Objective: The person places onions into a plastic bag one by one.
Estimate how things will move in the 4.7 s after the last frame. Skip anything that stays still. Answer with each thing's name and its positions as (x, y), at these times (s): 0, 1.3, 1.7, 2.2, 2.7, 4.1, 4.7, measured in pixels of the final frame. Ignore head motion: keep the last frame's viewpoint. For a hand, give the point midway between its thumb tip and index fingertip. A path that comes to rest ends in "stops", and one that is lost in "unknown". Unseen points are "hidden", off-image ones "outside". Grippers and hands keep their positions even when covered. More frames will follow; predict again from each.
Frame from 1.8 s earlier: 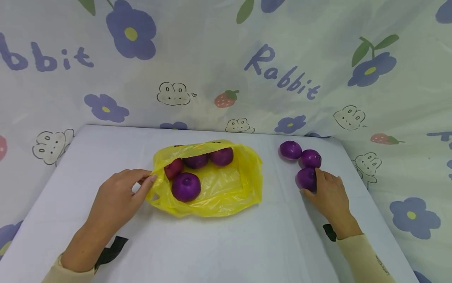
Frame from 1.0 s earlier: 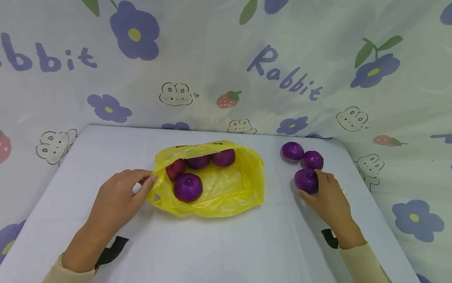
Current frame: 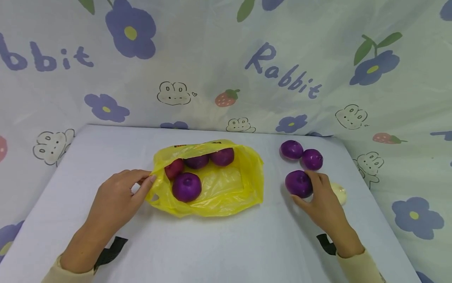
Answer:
purple onion: (299, 184) (282, 190) (266, 193) (244, 191) (231, 182) (210, 178) (209, 178)
right hand: (293, 185) (274, 192) (258, 196) (236, 193) (224, 184) (206, 181) (204, 180)

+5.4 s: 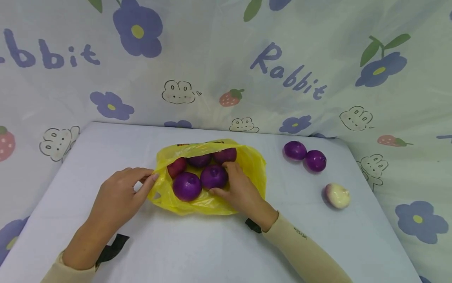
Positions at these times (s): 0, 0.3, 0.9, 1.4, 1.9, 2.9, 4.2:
right hand: (210, 180) (211, 180) (218, 186) (236, 201) (266, 198) (309, 187) (332, 193)

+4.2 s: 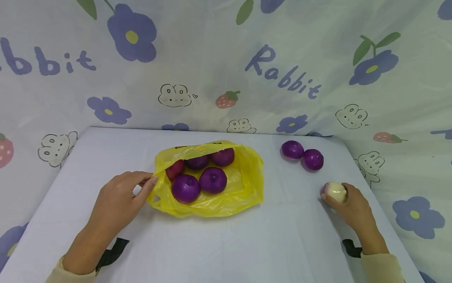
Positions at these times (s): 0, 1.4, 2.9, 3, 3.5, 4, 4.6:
white peeled onion: (334, 193) (333, 193) (308, 193) (305, 194) (294, 194) (282, 193) (252, 186)
right hand: (329, 192) (326, 191) (299, 194) (296, 195) (286, 195) (272, 195) (241, 190)

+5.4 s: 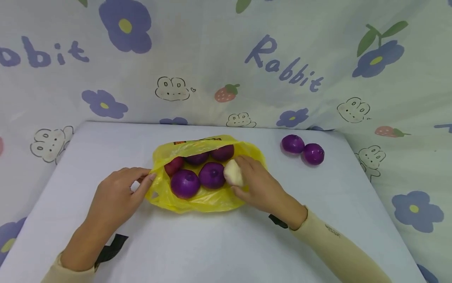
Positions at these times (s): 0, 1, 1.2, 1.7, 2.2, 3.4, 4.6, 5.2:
right hand: (227, 174) (227, 167) (226, 166) (226, 166) (224, 167) (244, 178) (298, 155) (307, 152)

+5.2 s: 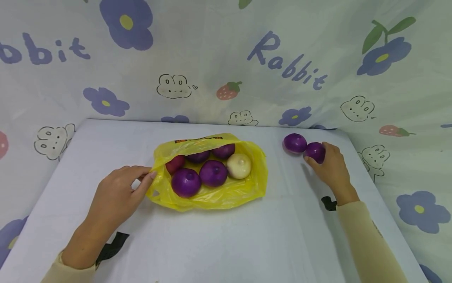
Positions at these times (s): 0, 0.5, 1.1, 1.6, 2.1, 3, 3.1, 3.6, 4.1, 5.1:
purple onion: (315, 153) (316, 153) (316, 152) (315, 153) (315, 153) (316, 155) (316, 155) (317, 156) (316, 159) (310, 162)
right hand: (310, 151) (310, 151) (311, 152) (310, 152) (310, 154) (310, 156) (311, 157) (311, 157) (309, 160) (303, 162)

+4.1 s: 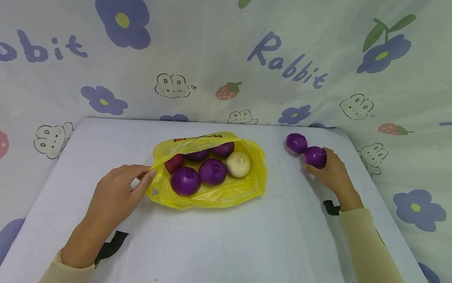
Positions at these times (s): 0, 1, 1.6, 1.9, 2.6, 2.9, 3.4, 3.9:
purple onion: (315, 158) (309, 161) (299, 164) (289, 168) (259, 180) (252, 181) (243, 185) (228, 192)
right hand: (308, 158) (302, 161) (291, 166) (280, 170) (251, 182) (244, 184) (236, 188) (222, 192)

